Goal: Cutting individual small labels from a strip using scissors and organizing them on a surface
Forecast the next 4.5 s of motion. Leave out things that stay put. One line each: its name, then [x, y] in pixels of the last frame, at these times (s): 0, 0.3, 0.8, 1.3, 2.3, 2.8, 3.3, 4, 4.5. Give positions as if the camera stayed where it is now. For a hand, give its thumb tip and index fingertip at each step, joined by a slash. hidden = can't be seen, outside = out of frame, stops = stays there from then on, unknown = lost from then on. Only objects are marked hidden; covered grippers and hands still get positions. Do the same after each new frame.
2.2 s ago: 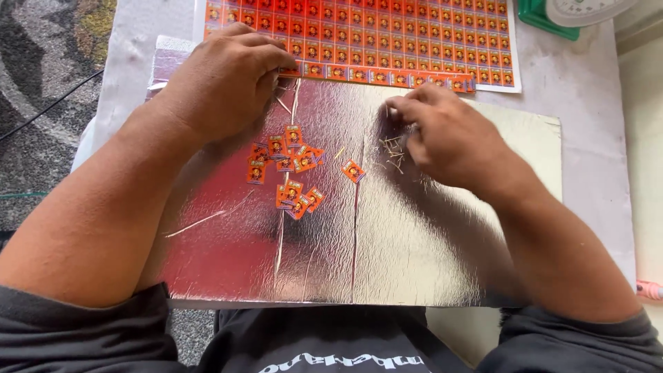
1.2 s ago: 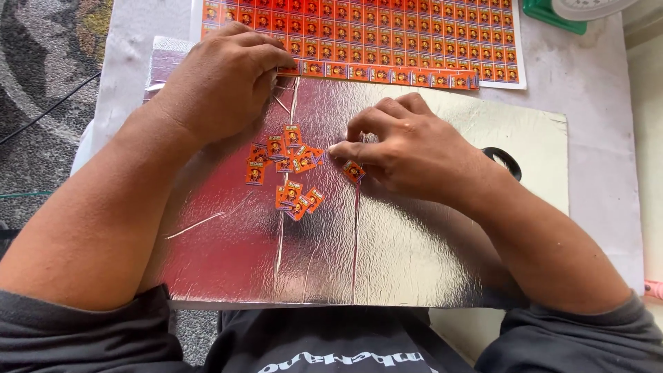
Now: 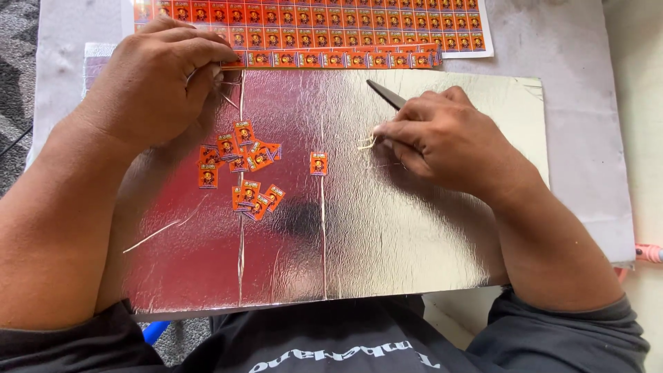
black-handled scissors: [399, 104] [399, 104] [399, 104] [399, 104] [399, 104] [436, 120] [440, 114] [409, 182] [409, 185]
small orange label: [319, 164] [319, 164] [319, 164] [319, 164] [319, 165] [328, 170] [341, 165] [346, 149] [353, 151]
left hand: [212, 67]/[236, 59] [210, 66]/[236, 58] [215, 64]/[238, 58] [213, 64]/[237, 58] [328, 180]/[317, 157] [326, 171]/[324, 167] [340, 172]/[347, 168] [344, 148]/[351, 159] [351, 150]/[356, 163]
right hand: [392, 146]/[376, 132] [414, 163]/[411, 153] [388, 158]/[390, 149] [387, 167]/[401, 152] [427, 135]/[433, 127] [470, 160]/[447, 125] [470, 160]/[449, 120] [428, 235]/[400, 195] [423, 240]/[393, 197]

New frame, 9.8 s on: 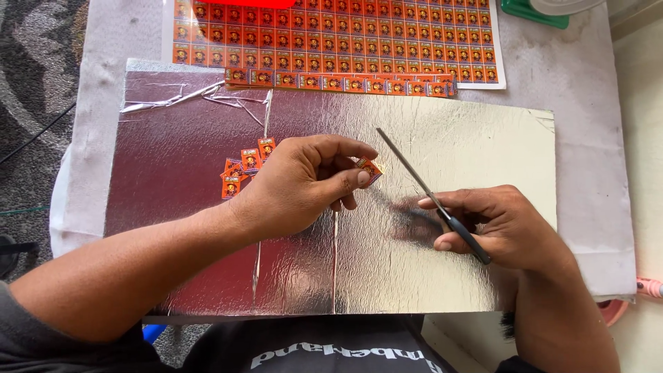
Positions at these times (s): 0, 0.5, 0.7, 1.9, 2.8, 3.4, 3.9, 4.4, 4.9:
black-handled scissors: [437, 204] [461, 201] [464, 209] [429, 207] [421, 215] stops
left hand: [369, 177]/[378, 159] [360, 171]/[361, 167] [356, 172]/[352, 170] [366, 170]/[370, 172] [371, 173]/[371, 185] [374, 175]/[370, 189] stops
right hand: [437, 249]/[424, 205] [454, 246]/[450, 197] [461, 257]/[461, 205] [428, 256]/[413, 205] [426, 264]/[408, 218] [430, 265]/[407, 221] [426, 265]/[403, 216] stops

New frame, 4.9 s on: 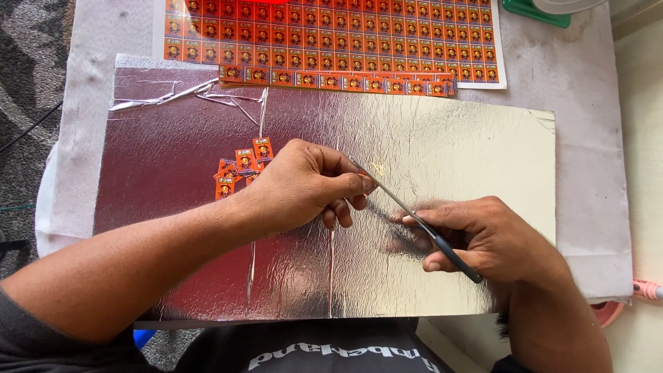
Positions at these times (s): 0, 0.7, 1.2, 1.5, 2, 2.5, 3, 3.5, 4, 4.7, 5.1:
black-handled scissors: [418, 220] [418, 219] [417, 219] [417, 219] [418, 219] [418, 218] [428, 210] [462, 189] [436, 171] [418, 170] [418, 170]
small orange label: [368, 179] [368, 181] [369, 181] [369, 181] [369, 181] [370, 181] [373, 184] [374, 192] [372, 186] [373, 190] [378, 186]
left hand: [374, 181]/[368, 195] [373, 183]/[371, 193] [372, 184]/[372, 193] [373, 184]/[372, 193] [372, 183]/[372, 192] [373, 183]/[373, 194] [371, 184]/[375, 194] [372, 189]/[376, 198] [368, 184]/[374, 194] [371, 198]/[376, 195] [373, 189]/[383, 191]
right hand: [425, 271]/[401, 218] [423, 269]/[401, 219] [423, 270]/[401, 218] [422, 270]/[402, 218] [421, 270]/[400, 218] [421, 271]/[401, 218] [434, 257]/[425, 196] [467, 227]/[494, 212] [467, 196]/[469, 187] [391, 209]/[392, 178] [383, 193]/[391, 187]

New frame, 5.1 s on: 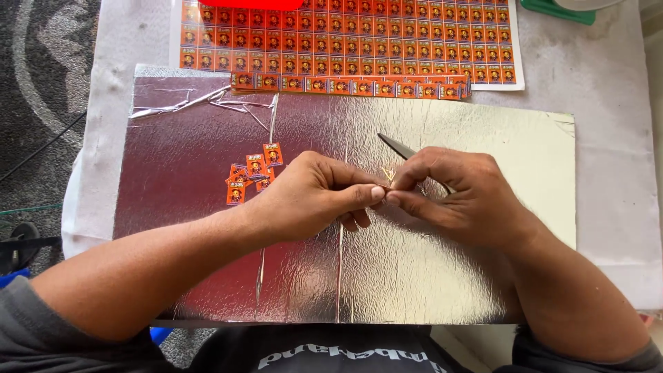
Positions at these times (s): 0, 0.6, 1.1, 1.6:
small orange label: [385, 191] [395, 174] [388, 190] [363, 158]
left hand: [381, 194]/[392, 195] [375, 183]/[382, 163] [380, 192]/[392, 174] [362, 155]/[371, 143]
right hand: [391, 198]/[399, 192] [409, 175]/[398, 154] [395, 197]/[404, 173] [413, 160]/[416, 141]

